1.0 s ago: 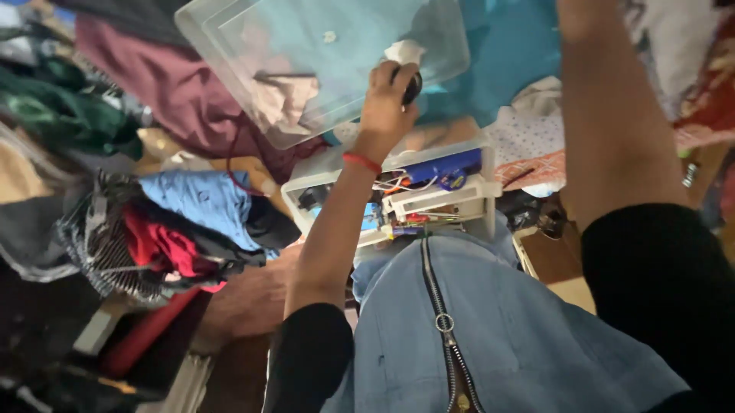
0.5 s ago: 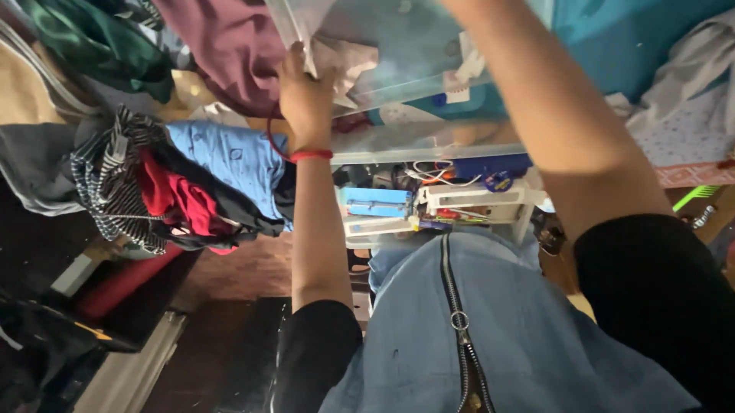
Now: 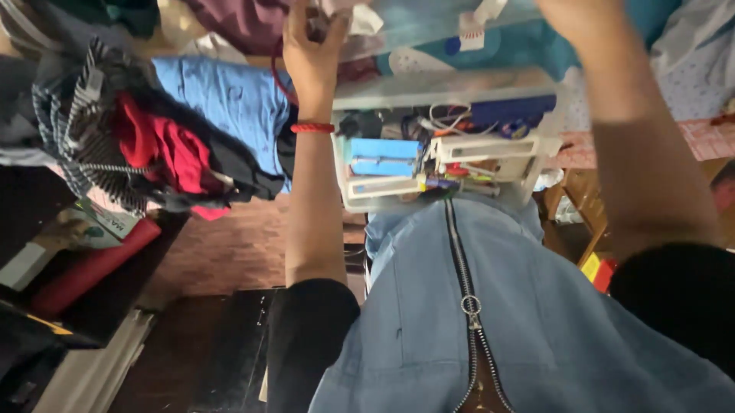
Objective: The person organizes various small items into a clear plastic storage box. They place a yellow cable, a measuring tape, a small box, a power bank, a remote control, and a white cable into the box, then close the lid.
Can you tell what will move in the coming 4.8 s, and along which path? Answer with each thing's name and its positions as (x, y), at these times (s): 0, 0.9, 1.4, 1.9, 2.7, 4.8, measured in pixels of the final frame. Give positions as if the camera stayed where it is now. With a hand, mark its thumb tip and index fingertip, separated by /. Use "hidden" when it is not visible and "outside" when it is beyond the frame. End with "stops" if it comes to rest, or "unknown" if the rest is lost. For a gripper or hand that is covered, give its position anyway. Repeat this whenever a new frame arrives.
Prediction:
clear plastic lid: (425, 23) (419, 33) (417, 37) (398, 65) (398, 65) (278, 138)
clear plastic storage box: (442, 143) (431, 183) (424, 182) (424, 182) (424, 182) (377, 208)
pale pink cloth: (354, 17) (354, 17) (354, 17) (381, 86) (388, 181) (388, 181)
small white crumpled item: (491, 9) hidden hidden hidden (460, 128) (440, 191)
small blue cap: (452, 45) (452, 45) (452, 45) (452, 45) (468, 107) hidden
left hand: (336, 21)/(311, 5) (375, 131)/(363, 116) (343, 48)/(334, 21) (365, 96)/(365, 84) (351, 104)/(354, 101) (222, 161)/(217, 176)

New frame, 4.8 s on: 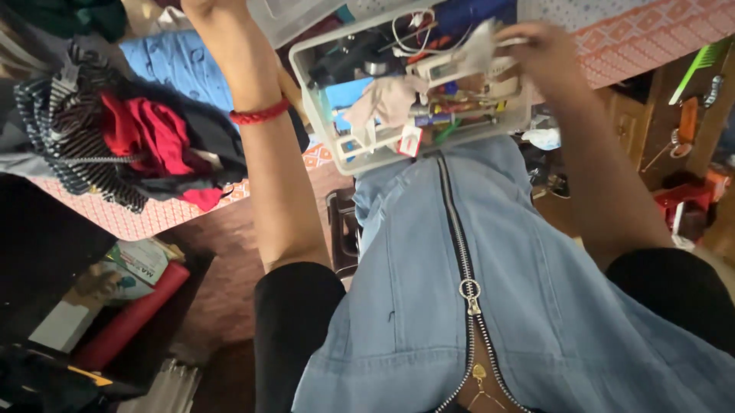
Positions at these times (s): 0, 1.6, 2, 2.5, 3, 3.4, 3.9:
clear plastic lid: (293, 17) (449, 80) (442, 70) (448, 64) (453, 54) (457, 50) (457, 56)
clear plastic storage box: (411, 83) (471, 76) (452, 81) (455, 76) (458, 69) stops
left hand: outside/(231, 11) (344, 97)/(359, 90) (372, 111)/(357, 101) (372, 116)/(348, 103) (371, 114)/(355, 108) (370, 104)/(346, 98) (349, 64)/(338, 55)
right hand: (505, 59)/(497, 42) (616, 53)/(623, 26) (559, 61)/(562, 27) (556, 60)/(563, 37) (556, 63)/(561, 53) (553, 39)/(553, 22) outside

